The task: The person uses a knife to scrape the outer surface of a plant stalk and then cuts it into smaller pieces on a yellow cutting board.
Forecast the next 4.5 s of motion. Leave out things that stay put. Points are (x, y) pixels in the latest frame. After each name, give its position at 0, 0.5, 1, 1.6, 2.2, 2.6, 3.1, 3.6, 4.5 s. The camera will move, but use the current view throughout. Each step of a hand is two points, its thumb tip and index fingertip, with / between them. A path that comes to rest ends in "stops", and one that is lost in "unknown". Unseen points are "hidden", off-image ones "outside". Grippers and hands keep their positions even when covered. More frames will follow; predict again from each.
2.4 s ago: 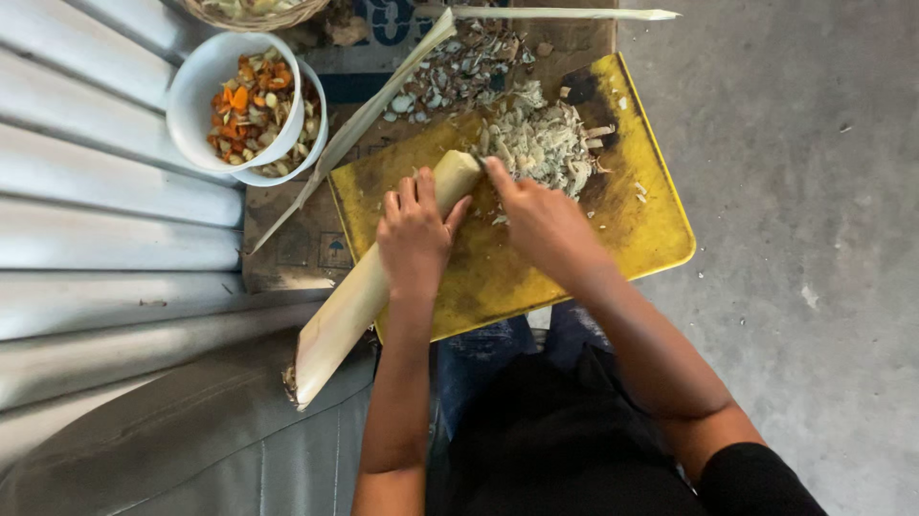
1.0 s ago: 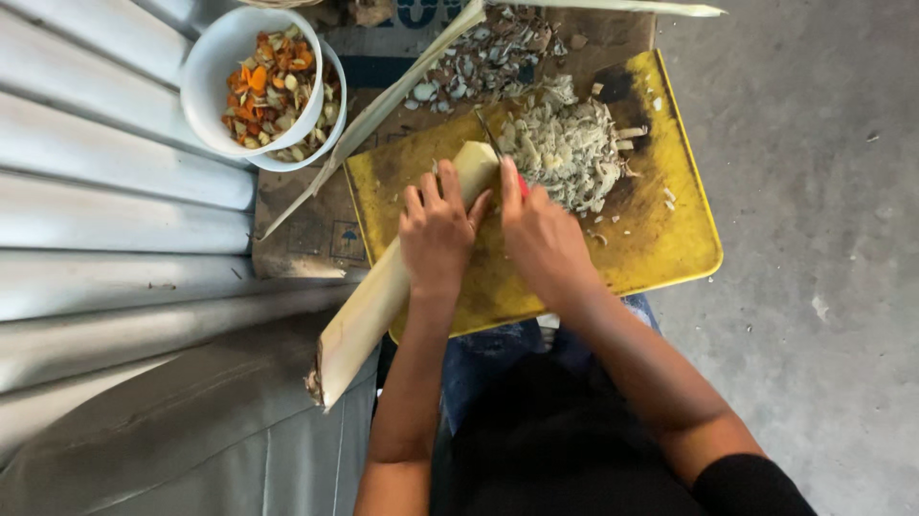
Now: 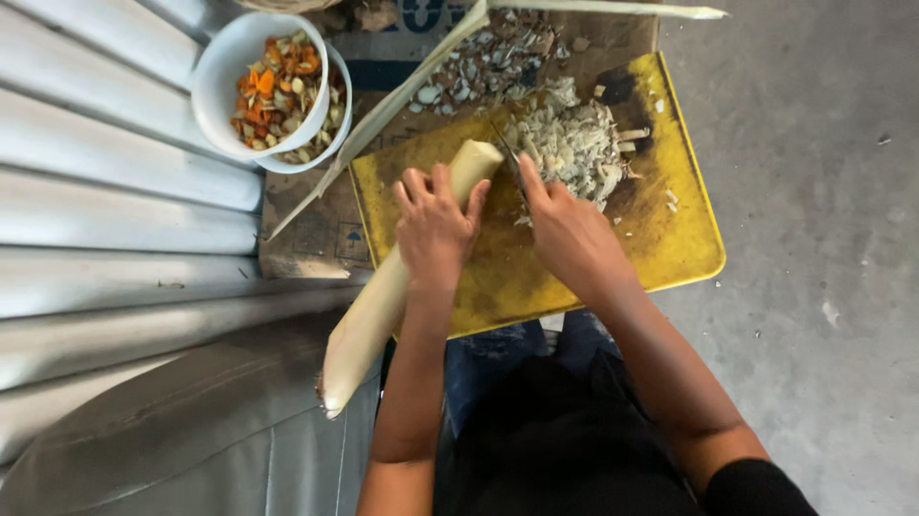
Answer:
thick pale plant stalk: (401, 274) (398, 275) (401, 274) (401, 273) (398, 273) (388, 270) stops
knife with red handle: (518, 165) (502, 173) (527, 201) (526, 176) (513, 152) (544, 193) (500, 161) (526, 182) (536, 175)
right hand: (548, 218)/(528, 149) (527, 240)/(515, 180) (561, 272)/(541, 202) (557, 246)/(543, 174) (530, 206)/(522, 135) (572, 244)/(556, 184) (524, 229)/(518, 166) (552, 221)/(535, 164) (568, 230)/(548, 167)

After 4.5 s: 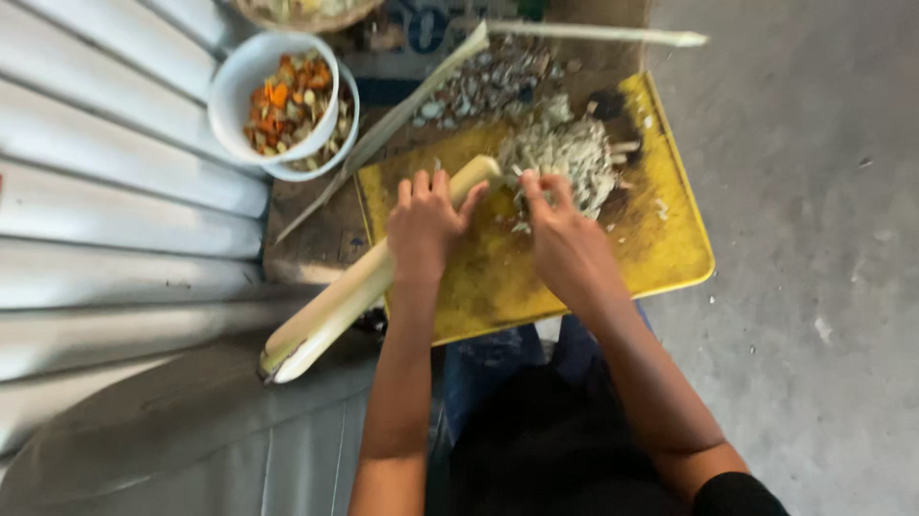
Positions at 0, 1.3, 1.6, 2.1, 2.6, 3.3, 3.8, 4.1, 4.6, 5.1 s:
thick pale plant stalk: (379, 267) (383, 272) (387, 269) (393, 274) (398, 275) (408, 281) stops
knife with red handle: (521, 179) (510, 172) (535, 179) (509, 178) (517, 199) (512, 165) (515, 196) (528, 199) (511, 181) (502, 162)
right hand: (551, 231)/(533, 172) (530, 217)/(519, 166) (566, 239)/(550, 174) (526, 227)/(522, 167) (536, 265)/(532, 197) (533, 218)/(519, 153) (535, 243)/(520, 189) (544, 238)/(534, 189) (529, 225)/(519, 176) (527, 212)/(510, 150)

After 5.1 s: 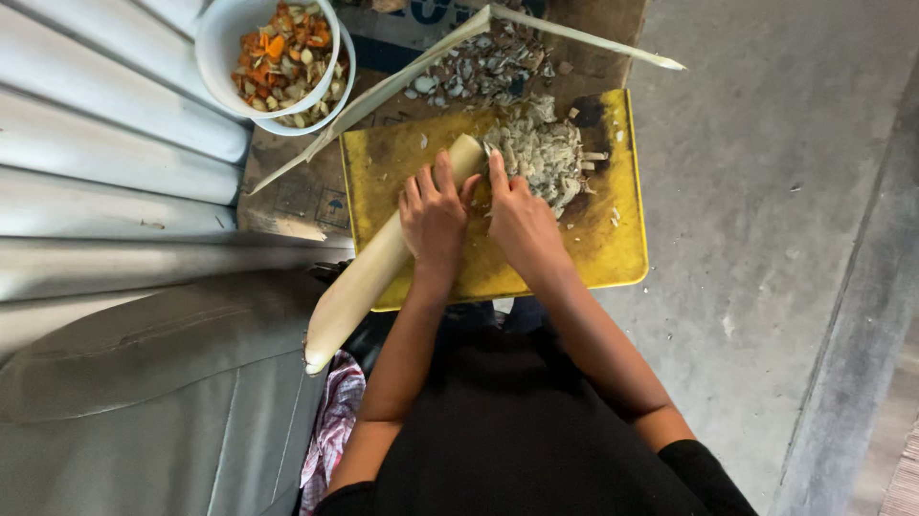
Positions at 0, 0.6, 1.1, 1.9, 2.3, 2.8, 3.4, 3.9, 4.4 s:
knife with red handle: (491, 153) (500, 173) (489, 169) (486, 180) (501, 161) (488, 170) (493, 176) (485, 157) (498, 174)
right hand: (506, 205)/(500, 143) (511, 207)/(508, 159) (509, 234)/(501, 177) (508, 244)/(496, 186) (512, 192)/(507, 147) (512, 229)/(497, 170) (519, 229)/(503, 175) (509, 202)/(492, 146) (512, 209)/(506, 165)

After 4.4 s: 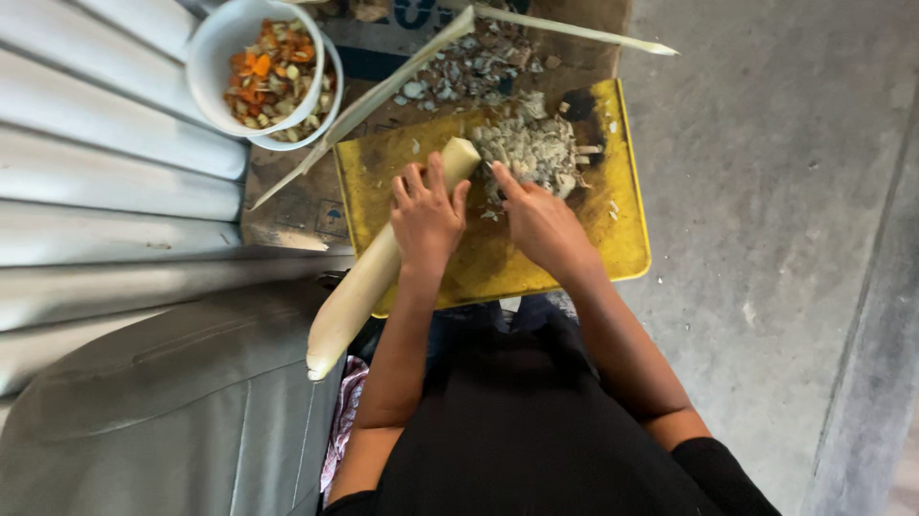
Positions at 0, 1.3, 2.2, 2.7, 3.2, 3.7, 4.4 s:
knife with red handle: (491, 168) (486, 180) (478, 157) (483, 172) (503, 190) (485, 172) (496, 193)
right hand: (507, 203)/(499, 158) (502, 243)/(498, 183) (495, 216)/(491, 156) (500, 229)/(494, 173) (516, 243)/(513, 188) (499, 224)/(497, 170) (514, 250)/(507, 186)

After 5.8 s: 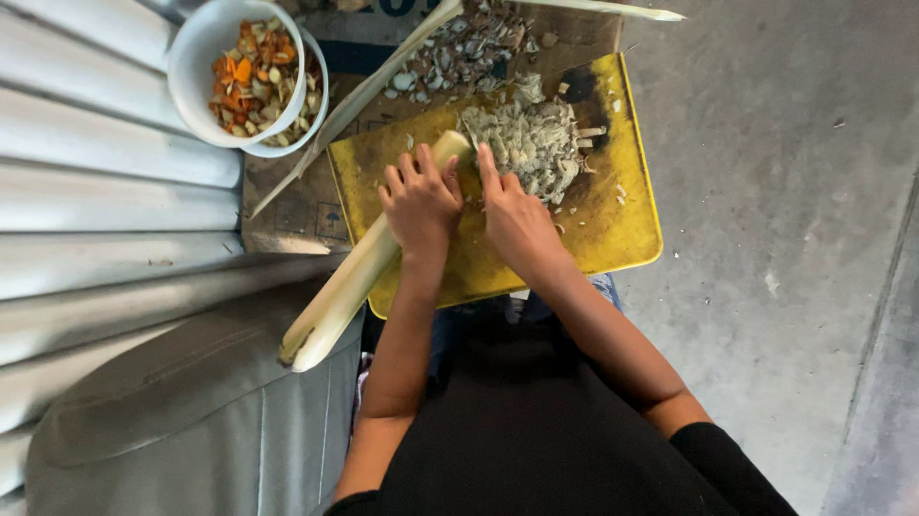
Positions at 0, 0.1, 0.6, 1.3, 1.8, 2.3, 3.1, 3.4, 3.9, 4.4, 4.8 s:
knife with red handle: (478, 149) (486, 166) (490, 162) (490, 160) (483, 158) (515, 182) (484, 155) (498, 173) (493, 162) (493, 170) (467, 161)
left hand: (449, 158)/(420, 150) (445, 158)/(423, 157) (446, 159)/(421, 157) (444, 158)/(423, 167) (446, 157)/(423, 167) (446, 156)/(423, 168) (445, 156)/(425, 169) (442, 156)/(423, 166) (447, 194)/(416, 161) (442, 179)/(404, 144) (447, 183)/(417, 145)
right hand: (500, 209)/(489, 140) (512, 226)/(498, 162) (516, 209)/(498, 152) (511, 193)/(495, 140) (507, 204)/(491, 152) (539, 223)/(521, 176) (502, 195)/(488, 148) (517, 217)/(504, 166) (508, 199)/(496, 150) (507, 217)/(501, 162) (492, 224)/(481, 164)

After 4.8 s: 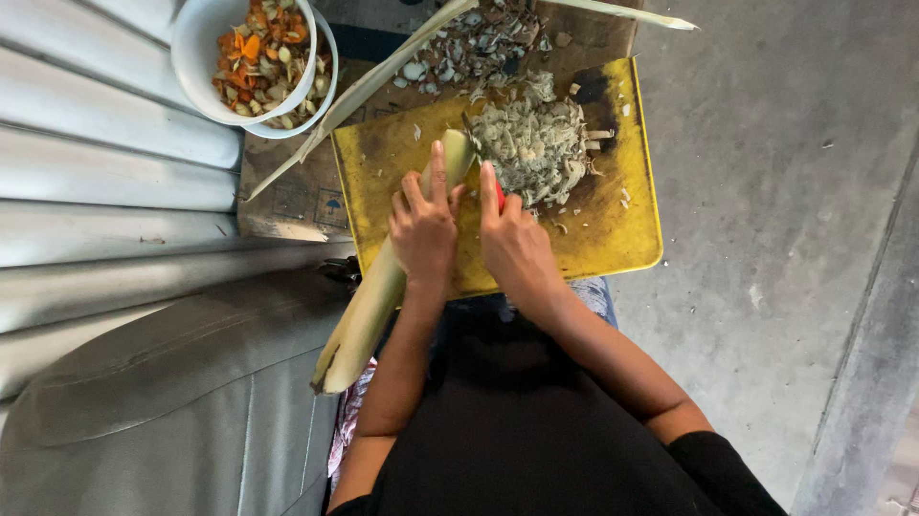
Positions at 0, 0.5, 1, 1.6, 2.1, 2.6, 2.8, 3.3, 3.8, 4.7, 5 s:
thick pale plant stalk: (393, 262) (395, 256) (392, 256) (395, 254) (390, 250) (391, 248) (391, 249) (390, 245) (383, 231) stops
knife with red handle: (484, 163) (498, 179) (488, 140) (490, 140) (495, 175) (487, 147) (494, 165) (498, 142) (494, 171) (485, 153) (489, 130)
left hand: (462, 184)/(436, 143) (460, 176)/(432, 136) (467, 181)/(436, 139) (464, 174)/(434, 141) (455, 162)/(426, 150) (460, 158)/(428, 147) (459, 156)/(424, 144) (476, 172)/(439, 145) (452, 152)/(424, 135) (454, 142)/(425, 141) (463, 147)/(424, 144)
right hand: (505, 229)/(498, 168) (515, 234)/(510, 175) (499, 185)/(496, 126) (499, 190)/(499, 128) (511, 239)/(504, 169) (501, 206)/(496, 135) (509, 225)/(506, 156) (501, 187)/(502, 128) (511, 223)/(505, 162) (497, 212)/(495, 150) (500, 183)/(495, 116)

